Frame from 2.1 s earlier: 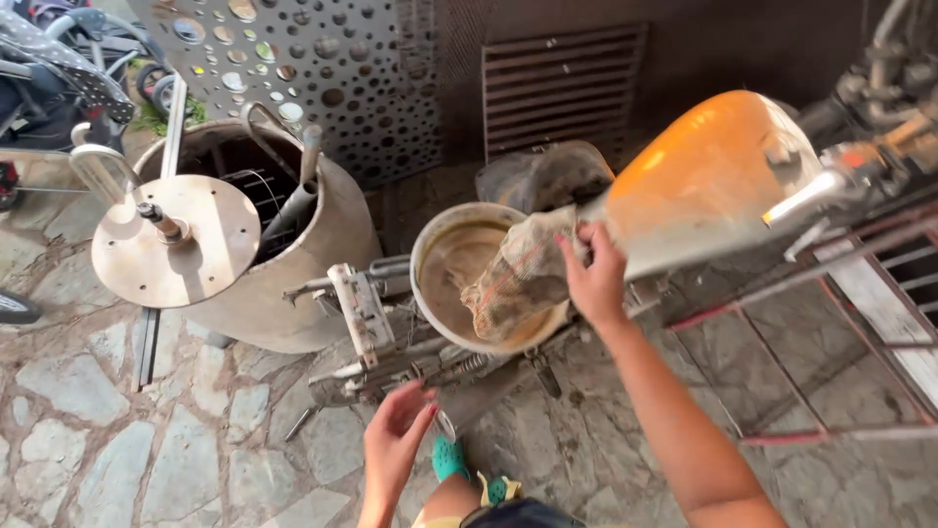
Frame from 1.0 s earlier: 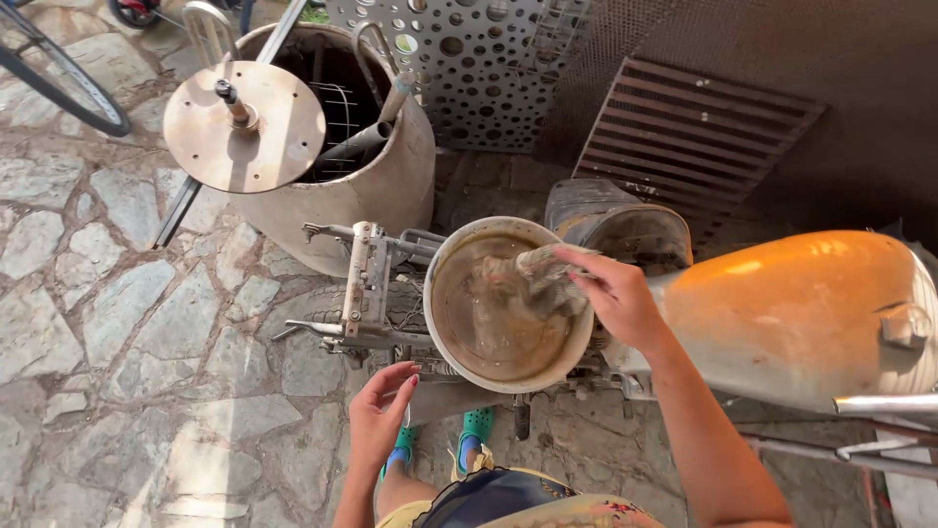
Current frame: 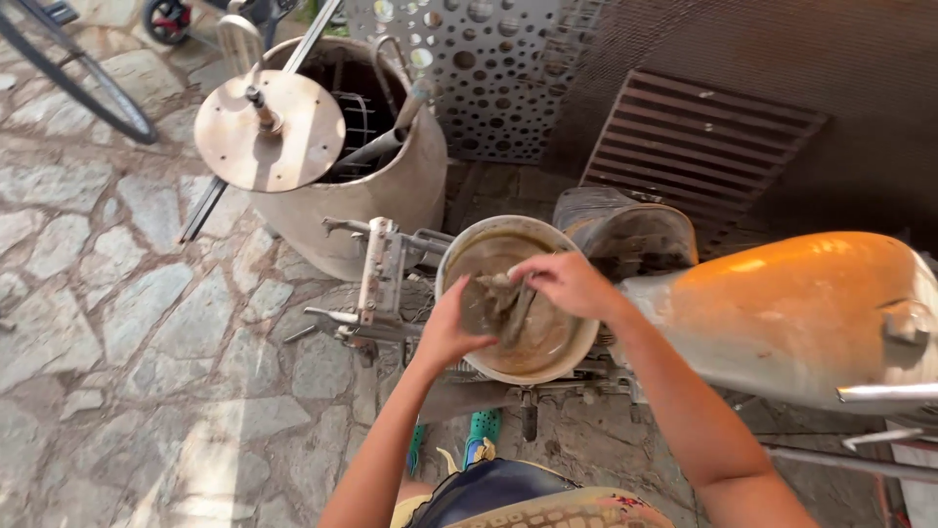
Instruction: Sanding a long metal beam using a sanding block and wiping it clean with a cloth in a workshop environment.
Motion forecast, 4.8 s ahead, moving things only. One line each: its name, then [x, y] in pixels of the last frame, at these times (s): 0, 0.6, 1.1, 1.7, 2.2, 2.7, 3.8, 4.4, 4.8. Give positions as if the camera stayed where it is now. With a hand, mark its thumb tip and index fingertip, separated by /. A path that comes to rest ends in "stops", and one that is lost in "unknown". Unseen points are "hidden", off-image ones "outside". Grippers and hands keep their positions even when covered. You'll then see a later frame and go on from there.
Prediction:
brown cloth rag: [501, 302] [541, 277] [524, 260] [503, 282] [534, 261] [538, 258] [538, 271] [531, 279] [437, 366]
left hand: [497, 344]/[468, 277] [526, 283]/[526, 271] [533, 286]/[523, 253] [523, 269]/[521, 281] [551, 295]/[537, 269] [525, 278]/[521, 255] [545, 294]/[523, 281] [523, 296]/[511, 286] [464, 398]/[419, 367]
right hand: [528, 286]/[509, 281] [535, 313]/[568, 238] [531, 264]/[526, 226] [543, 295]/[524, 266] [546, 283]/[529, 238] [532, 282]/[521, 257] [544, 284]/[538, 258] [541, 292]/[535, 261] [446, 330]/[434, 323]

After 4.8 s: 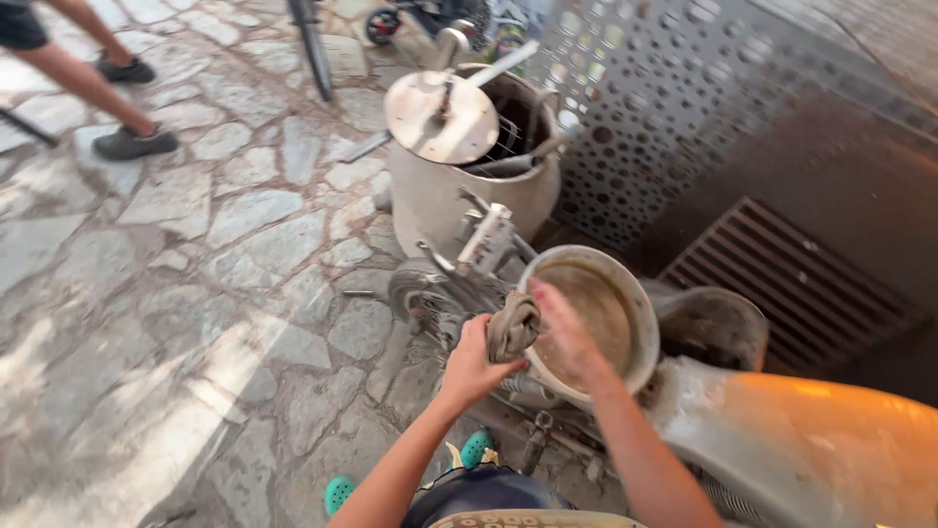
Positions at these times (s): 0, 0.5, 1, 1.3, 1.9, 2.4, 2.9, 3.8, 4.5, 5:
brown cloth rag: [511, 327] [119, 459] outside outside outside outside outside hidden hidden hidden
left hand: [524, 362]/[494, 324] [98, 455]/[99, 438] outside outside outside outside unknown
right hand: [530, 304]/[520, 297] [119, 434]/[102, 421] outside outside outside outside unknown

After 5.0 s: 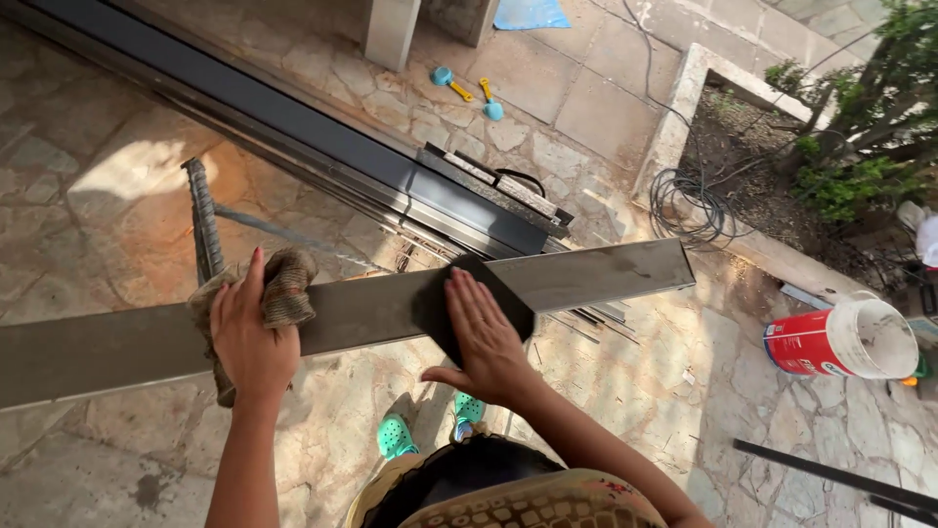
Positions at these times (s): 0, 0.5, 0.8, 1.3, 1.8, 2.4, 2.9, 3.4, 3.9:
brown cloth rag: [267, 298] [257, 261] [598, 299] [638, 255] [552, 271] [629, 260] [658, 257] [418, 291] [555, 265]
black sanding pad: [472, 309] [486, 307] [494, 299] [492, 295] [466, 296] [467, 297] [435, 301] [239, 379] [297, 375]
left hand: [280, 286]/[255, 251] [378, 301]/[366, 232] [604, 374]/[652, 317] [509, 353]/[511, 289] [475, 351]/[474, 297] [477, 351]/[472, 298] [459, 346]/[441, 300] [264, 420]/[267, 399] [316, 412]/[300, 386]
right hand: [423, 378]/[456, 280] [480, 310]/[493, 249] [674, 268]/[616, 244] [633, 253]/[651, 234] [503, 288]/[516, 248] [558, 265]/[585, 234] [624, 255]/[639, 231] [356, 332]/[368, 274] [522, 279]/[526, 243]

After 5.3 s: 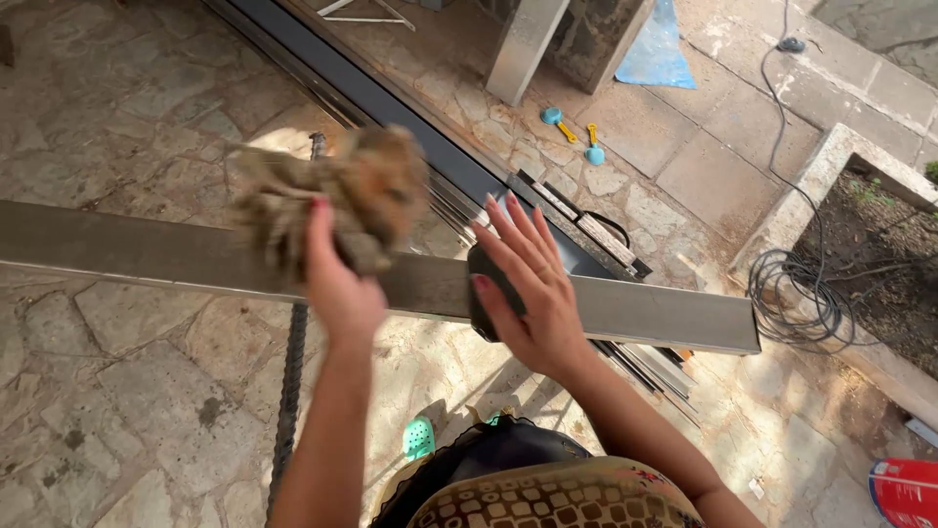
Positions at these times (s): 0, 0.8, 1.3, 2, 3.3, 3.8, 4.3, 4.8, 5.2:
brown cloth rag: [330, 202] [213, 220] [217, 226] [221, 223] [226, 227] [224, 220] stops
black sanding pad: [501, 289] [454, 271] [462, 309] [462, 315] [444, 279] [384, 292] [444, 296] [379, 277] [659, 309]
left hand: [326, 192]/[305, 199] [214, 225]/[192, 193] [222, 235]/[197, 196] [225, 229]/[199, 199] [228, 233]/[201, 200] [228, 232]/[201, 200] [226, 235]/[199, 200] [226, 229]/[198, 196] [213, 228]/[200, 201]
right hand: [473, 281]/[469, 233] [403, 338]/[437, 247] [413, 360]/[445, 276] [406, 359]/[448, 278] [379, 335]/[420, 252] [331, 362]/[366, 265] [376, 348]/[430, 268] [317, 340]/[366, 248] [582, 295]/[653, 278]

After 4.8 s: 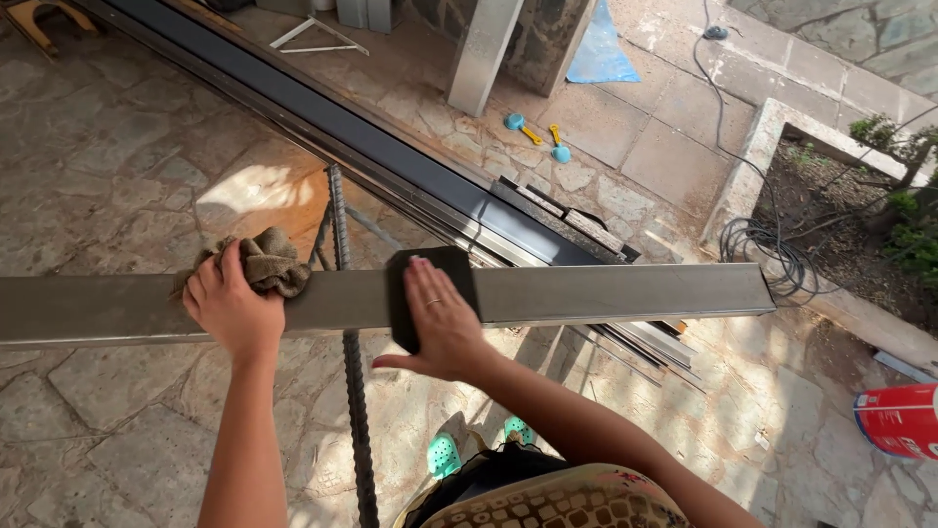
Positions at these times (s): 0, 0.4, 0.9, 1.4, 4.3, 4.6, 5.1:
black sanding pad: [432, 296] [691, 285] [655, 282] [603, 288] [701, 263] [689, 290] [692, 291]
right hand: [383, 368]/[415, 271] [619, 283]/[677, 258] [598, 293]/[649, 253] [554, 317]/[594, 258] [640, 285]/[683, 239] [635, 329]/[672, 264] [636, 326]/[676, 266]

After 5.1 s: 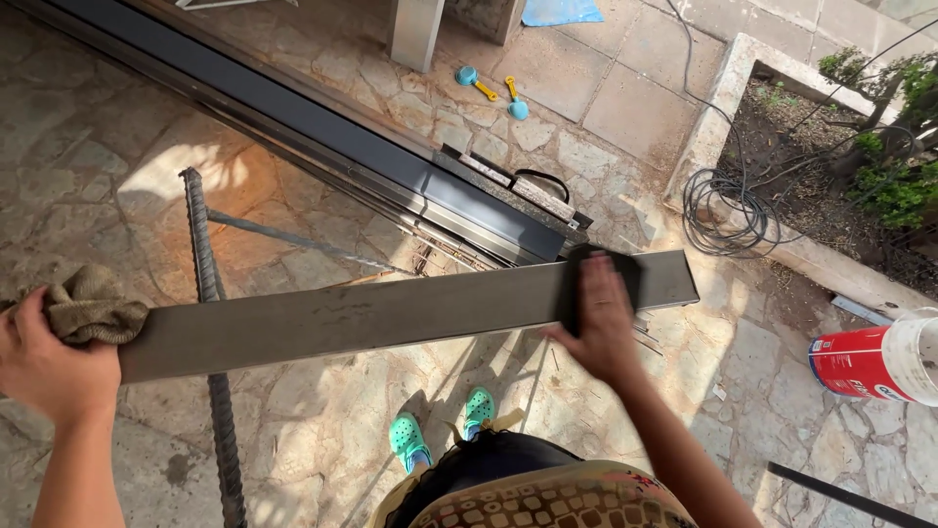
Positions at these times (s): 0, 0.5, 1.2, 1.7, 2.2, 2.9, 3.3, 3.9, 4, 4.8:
black sanding pad: [599, 290] [394, 312] [337, 313] [400, 320] [470, 326] [480, 312] [289, 323] [520, 312] [442, 312] [554, 295]
left hand: [77, 302]/[47, 290] [85, 308]/[49, 293] [83, 314]/[48, 293] [86, 313]/[43, 291] [92, 319]/[49, 293] [96, 321]/[52, 292] [97, 315]/[47, 293] [85, 315]/[51, 291] stops
right hand: [540, 332]/[583, 262] [357, 397]/[374, 289] [295, 403]/[312, 292] [325, 378]/[379, 289] [391, 363]/[443, 295] [411, 342]/[468, 279] [229, 415]/[251, 303] [445, 362]/[497, 283] [368, 377]/[414, 283] [478, 318]/[542, 258]

